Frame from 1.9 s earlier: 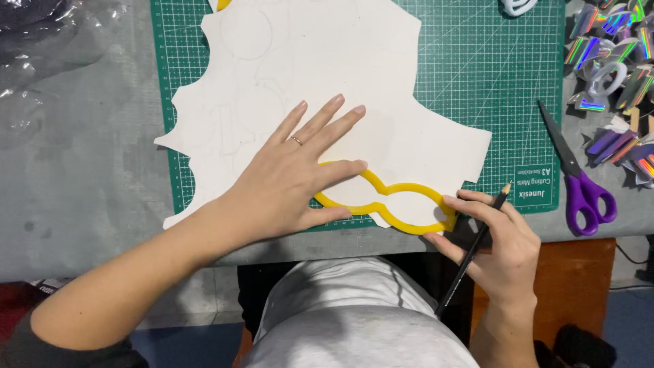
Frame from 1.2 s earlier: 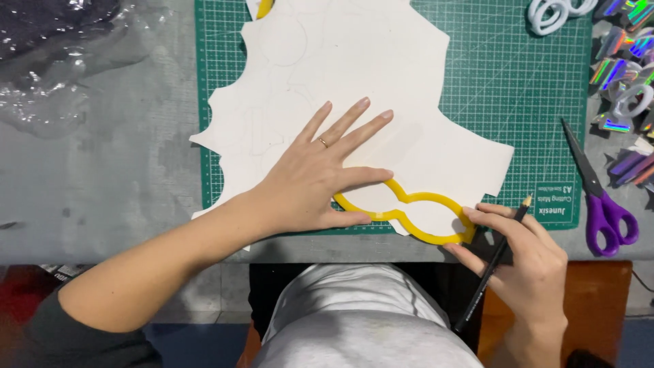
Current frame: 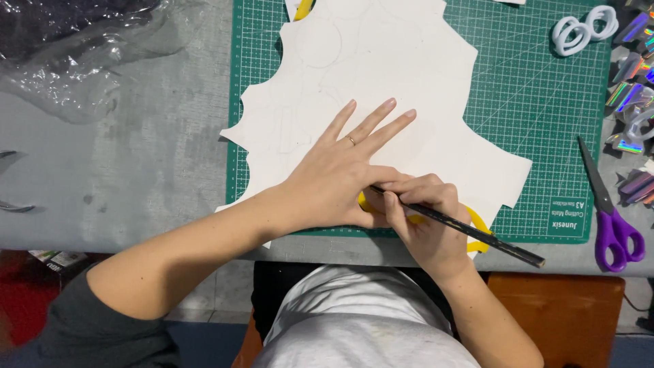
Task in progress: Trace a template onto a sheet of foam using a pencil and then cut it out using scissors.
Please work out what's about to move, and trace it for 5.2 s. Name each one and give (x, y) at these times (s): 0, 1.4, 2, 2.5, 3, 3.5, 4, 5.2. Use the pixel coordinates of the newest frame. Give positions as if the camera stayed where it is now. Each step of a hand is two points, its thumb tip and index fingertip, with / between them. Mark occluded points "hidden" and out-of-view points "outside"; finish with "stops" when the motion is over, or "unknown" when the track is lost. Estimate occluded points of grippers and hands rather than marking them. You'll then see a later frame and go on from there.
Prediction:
yellow bow-shaped template: (421, 214) (425, 211) (427, 207) (427, 208) (427, 209) (429, 197) stops
black pencil: (458, 226) (531, 195) (565, 230) (561, 256) (541, 178) (540, 149) (537, 239) (616, 252)
white foam sheet: (378, 121) (378, 121) (378, 121) (378, 121) (385, 111) (378, 99) stops
left hand: (376, 218)/(405, 185) (388, 227)/(410, 185) (394, 224)/(410, 181) (394, 223)/(411, 181) (393, 224)/(410, 184) (397, 213)/(411, 171) stops
right hand: (386, 194)/(412, 192) (455, 201)/(477, 199) (482, 232)/(506, 228) (547, 224)/(532, 219) (509, 170)/(536, 143) (505, 136)/(524, 126) (487, 245)/(495, 202) (603, 232)/(559, 199)

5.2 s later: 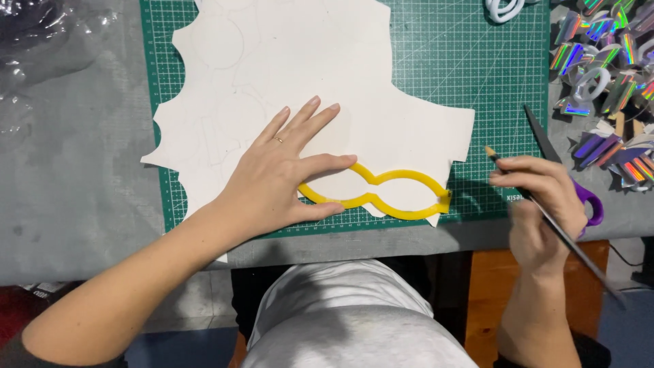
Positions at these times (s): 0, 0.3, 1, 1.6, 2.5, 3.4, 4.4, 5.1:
black pencil: (553, 225) (547, 199) (536, 246) (537, 218) (471, 207) (537, 245) (474, 193) (465, 198)
right hand: (537, 208)/(500, 178) (473, 192)/(506, 186) (453, 200)/(474, 218) (445, 199)/(465, 215) (388, 195)/(407, 203) (458, 194)/(471, 216) (393, 178)/(413, 188) (381, 184)/(403, 199)

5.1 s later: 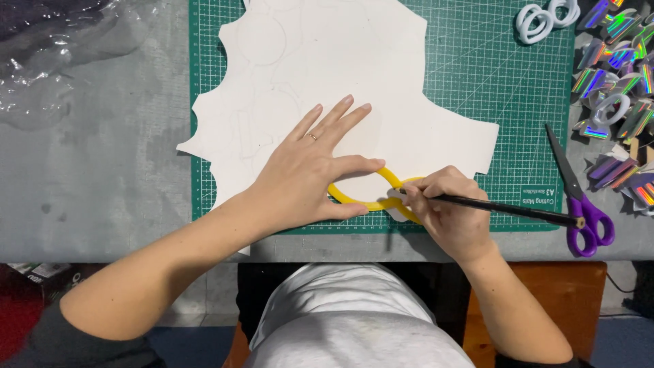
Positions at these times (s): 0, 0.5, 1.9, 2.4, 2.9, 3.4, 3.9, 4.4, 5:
yellow bow-shaped template: (396, 192) (389, 203) (416, 343) (377, 357) (390, 360) outside outside hidden hidden
black pencil: (489, 206) (453, 211) (548, 323) (467, 347) (466, 337) outside outside (571, 18) (611, 129)
white foam sheet: (338, 100) (338, 100) (338, 100) (338, 100) (338, 100) (338, 100) (338, 100) (338, 100) (362, 162)
left hand: (370, 216)/(378, 173) (365, 217)/(377, 173) (364, 307)/(389, 277) (335, 330)/(338, 310) (350, 339)/(355, 316) (298, 303)/(294, 301) (274, 298)/(266, 294) (260, 304)/(248, 299) (356, 302)/(353, 268)
right hand: (406, 189)/(427, 205) (382, 185)/(401, 179) (549, 292)/(582, 297) (402, 350)/(419, 297) (415, 326)/(422, 285) (614, 55)/outside outside (533, 4)/outside (516, 77)/(524, 43)

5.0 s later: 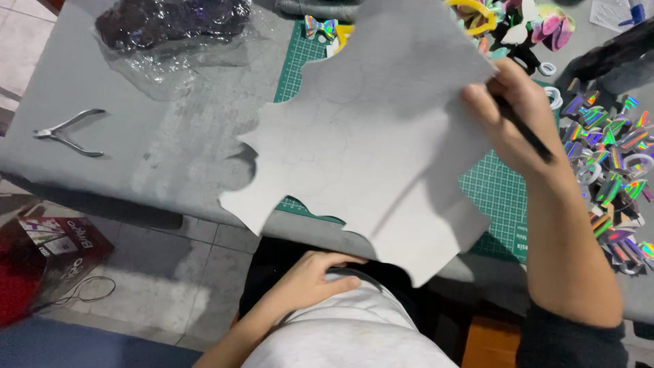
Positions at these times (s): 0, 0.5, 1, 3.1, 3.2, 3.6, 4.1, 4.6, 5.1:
black pencil: (519, 125) (494, 170) hidden hidden hidden hidden hidden hidden hidden
white foam sheet: (376, 138) (401, 141) (390, 137) (390, 137) (390, 137) (390, 137) (374, 138) (377, 135) (385, 125)
purple-handled scissors: (552, 232) (552, 232) (552, 232) (552, 232) (552, 232) (552, 232) (542, 235) (461, 320) (410, 303)
left hand: (359, 280)/(359, 258) (355, 253)/(346, 269) (335, 265)/(339, 247) unknown
right hand: (462, 94)/(465, 83) (476, 140)/(485, 127) (560, 92)/(570, 99) (311, 311)/(303, 309) (318, 317)/(316, 316) (546, 254)/(548, 249) (549, 273)/(569, 241) (452, 335)/(467, 313) (415, 346)/(415, 333)

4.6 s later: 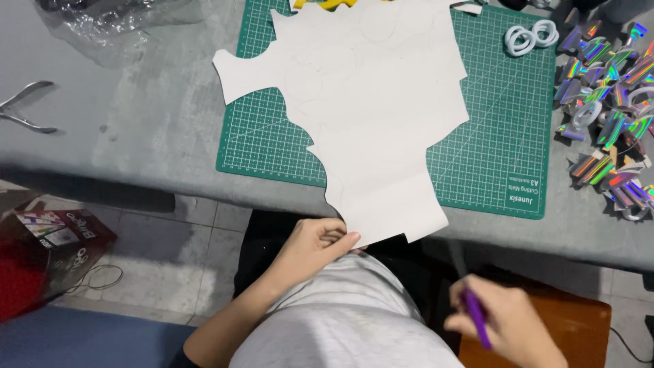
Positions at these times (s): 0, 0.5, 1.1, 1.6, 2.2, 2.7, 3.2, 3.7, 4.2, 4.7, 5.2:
white foam sheet: (369, 98) (378, 85) (371, 70) (368, 69) (369, 73) (372, 73) (375, 73) (386, 78) (391, 82) stops
purple-handled scissors: (467, 289) (413, 275) (393, 240) (386, 225) (387, 228) (389, 229) (392, 230) (399, 226) (402, 216) stops
left hand: (356, 234)/(354, 242) (375, 219)/(372, 224) (370, 199)/(369, 205) (369, 199)/(364, 207) (371, 200)/(365, 207) (372, 200)/(365, 209) (373, 200)/(363, 205) (390, 192)/(375, 161) stops
right hand: (457, 305)/(473, 282) (418, 321)/(419, 305) (388, 284)/(391, 274) (381, 270)/(384, 263) (376, 271)/(390, 266) (375, 272)/(391, 267) (375, 273)/(391, 266) (382, 271)/(385, 269) (392, 267)/(372, 258) (400, 263)/(386, 256) (390, 263)/(388, 259)

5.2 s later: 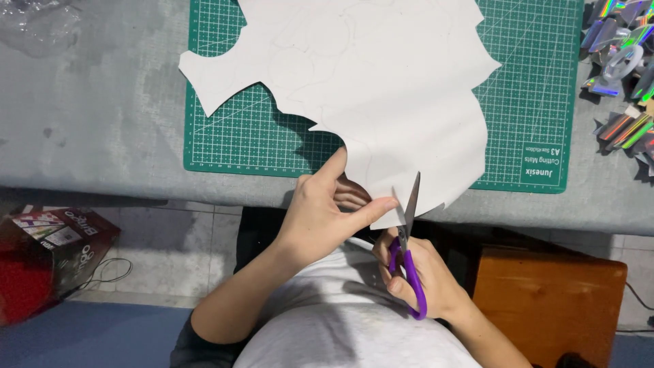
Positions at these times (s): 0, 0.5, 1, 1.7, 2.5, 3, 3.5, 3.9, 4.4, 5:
white foam sheet: (383, 73) (385, 74) (389, 75) (389, 76) (385, 79) (385, 81) (384, 83) (384, 86) stops
left hand: (391, 206)/(373, 164) (394, 205)/(372, 170) (395, 207)/(375, 165) (394, 208)/(372, 169) (391, 212)/(373, 167) (389, 216)/(370, 176) (388, 213)/(370, 170) (389, 215)/(369, 174) (387, 217)/(368, 176) (384, 217)/(368, 185)
right hand: (392, 287)/(393, 268) (391, 286)/(376, 262) (394, 287)/(380, 265) (398, 290)/(388, 276) (396, 285)/(390, 273) (402, 295)/(398, 284) (401, 290)/(395, 277) (402, 291)/(404, 279) (401, 294)/(411, 284) (418, 296)/(418, 278)

